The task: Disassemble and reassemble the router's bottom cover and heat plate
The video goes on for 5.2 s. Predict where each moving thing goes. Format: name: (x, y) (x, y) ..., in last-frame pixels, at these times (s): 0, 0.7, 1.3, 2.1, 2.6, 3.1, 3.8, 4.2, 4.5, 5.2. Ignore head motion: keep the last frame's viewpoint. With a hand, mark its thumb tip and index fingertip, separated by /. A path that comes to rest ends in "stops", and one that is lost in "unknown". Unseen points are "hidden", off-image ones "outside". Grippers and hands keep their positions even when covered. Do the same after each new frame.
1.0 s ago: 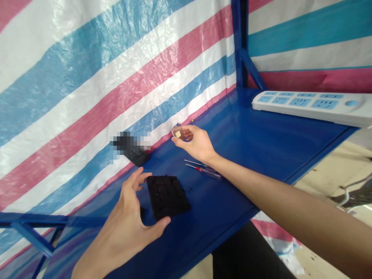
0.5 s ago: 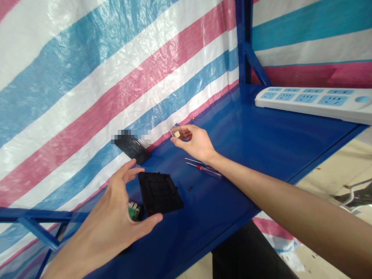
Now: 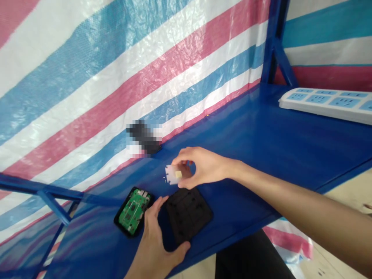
black router bottom cover: (188, 213) (185, 203) (186, 200) (187, 199) (188, 199) (183, 202) stops
silver heat plate with yellow pad: (174, 174) (182, 197) stops
clear screwdriver with red collar: (217, 167) (217, 167) (217, 167) (217, 167) (217, 167) (217, 167) (221, 168) (225, 169) (230, 159) (221, 155)
left hand: (177, 236)/(162, 200) (178, 223)/(166, 188) (179, 223)/(174, 197) (178, 226)/(176, 203) (190, 228)/(178, 203) (181, 204)/(172, 198) (181, 202)/(175, 201) (181, 200)/(175, 203) stops
right hand: (180, 186)/(179, 178) (186, 207)/(181, 196) (187, 207)/(184, 196) (191, 152)/(199, 154) (200, 161)/(209, 162) (210, 163)/(223, 165) (220, 177)/(233, 174) (228, 176)/(238, 172) (233, 166)/(245, 161) (220, 155)/(231, 154)

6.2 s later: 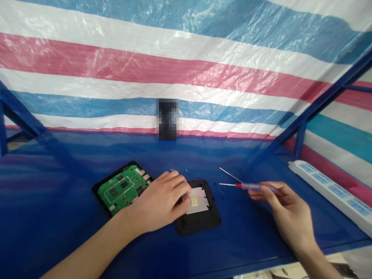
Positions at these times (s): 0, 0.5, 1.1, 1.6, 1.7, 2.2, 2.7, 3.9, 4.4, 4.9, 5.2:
clear screwdriver with red collar: (246, 186) (247, 187) (246, 187) (245, 187) (245, 188) (244, 188) (242, 186) (229, 184) stops
tiny black screw: (215, 184) (215, 184) (217, 185) (217, 185) (217, 186) (217, 185) (215, 185) (205, 184) (208, 182) stops
left hand: (188, 194)/(187, 200) (188, 194)/(186, 200) (188, 194)/(186, 200) (187, 193)/(186, 201) (187, 193)/(186, 201) (188, 193)/(187, 202) (195, 201)/(198, 196) (201, 209)/(204, 196) (200, 202)/(206, 194) stops
right hand: (260, 183)/(260, 187) (260, 183)/(261, 186) (260, 184)/(260, 186) (259, 184)/(259, 187) (258, 184)/(259, 187) (258, 184)/(258, 188) (256, 180)/(254, 184) (240, 176)/(240, 182) (241, 173)/(240, 180) stops

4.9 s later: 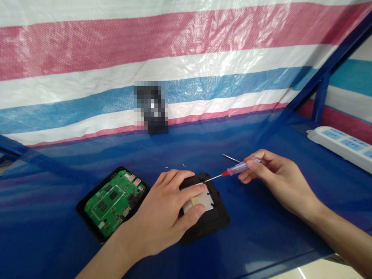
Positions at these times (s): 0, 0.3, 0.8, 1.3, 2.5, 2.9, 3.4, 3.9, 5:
clear screwdriver with red collar: (232, 171) (233, 171) (233, 171) (234, 171) (227, 161) (225, 164) (224, 163) (215, 160) (213, 169)
left hand: (199, 202)/(207, 190) (199, 201)/(208, 190) (198, 202)/(207, 190) (197, 201)/(207, 190) (198, 201)/(207, 190) (199, 201)/(208, 190) (198, 201)/(208, 189) (197, 200)/(207, 190) (196, 195)/(202, 188)
right hand: (243, 159)/(246, 165) (246, 157)/(247, 165) (245, 158)/(246, 166) (244, 159)/(246, 166) (232, 145)/(238, 152) (228, 150)/(236, 155) (228, 148)/(236, 154) (210, 148)/(224, 152) (215, 166)/(207, 165)

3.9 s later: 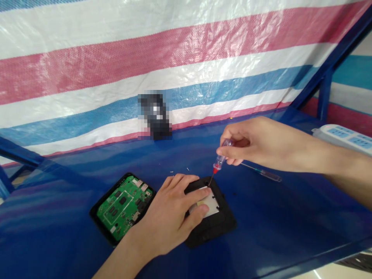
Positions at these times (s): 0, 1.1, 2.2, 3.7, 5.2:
clear screwdriver with red collar: (218, 164) (216, 173) (217, 175) (213, 177) (208, 183)
tiny black screw: (209, 187) (207, 193) (211, 189) (207, 194) (194, 198)
left hand: (203, 203)/(212, 193) (201, 199)/(207, 192) (202, 203)/(208, 193) (212, 252)/(201, 182) (211, 246)/(199, 186)
right hand: (213, 153)/(227, 156) (218, 171)/(210, 170) (226, 175)/(215, 163) (220, 172)/(214, 152) (214, 177)/(216, 163)

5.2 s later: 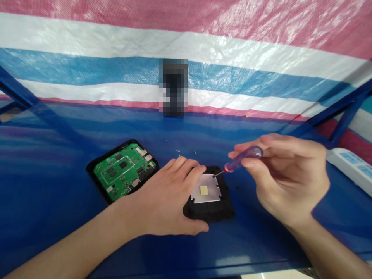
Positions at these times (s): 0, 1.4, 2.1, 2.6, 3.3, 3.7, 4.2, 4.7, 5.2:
left hand: (206, 228)/(205, 171) (206, 221)/(206, 172) (206, 221)/(206, 174) (207, 222)/(204, 175) (207, 222)/(204, 177) (207, 222)/(204, 176) (207, 222)/(205, 176) (205, 220)/(207, 177) (203, 218)/(207, 176)
right hand: (238, 162)/(262, 142) (235, 164)/(255, 147) (248, 164)/(242, 146) (248, 161)/(243, 149) (240, 164)/(258, 151) (246, 164)/(248, 152) (243, 167)/(248, 154) (243, 163)/(246, 148) (235, 163)/(246, 150)

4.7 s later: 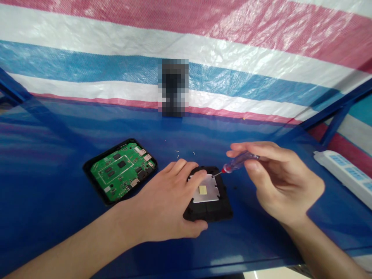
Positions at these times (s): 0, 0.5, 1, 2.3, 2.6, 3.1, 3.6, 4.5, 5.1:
clear screwdriver with red collar: (233, 165) (234, 165) (277, 160) (268, 174) (257, 174) (251, 174) (251, 173) (265, 183) (268, 196)
tiny black screw: (235, 188) (235, 188) (235, 188) (234, 193) (226, 198) (221, 196) stops
left hand: (204, 220)/(206, 177) (202, 218)/(206, 177) (196, 213)/(204, 176) (195, 211)/(211, 180) (196, 212)/(214, 189) (197, 214)/(216, 194) (200, 215)/(216, 194) (203, 217)/(216, 194) (201, 218)/(215, 193)
right hand: (243, 163)/(247, 148) (235, 164)/(246, 151) (294, 146)/(315, 133) (285, 161)/(292, 152) (273, 158)/(276, 149) (268, 159)/(272, 149) (265, 159)/(271, 150) (271, 181)/(304, 170) (274, 206)/(312, 201)

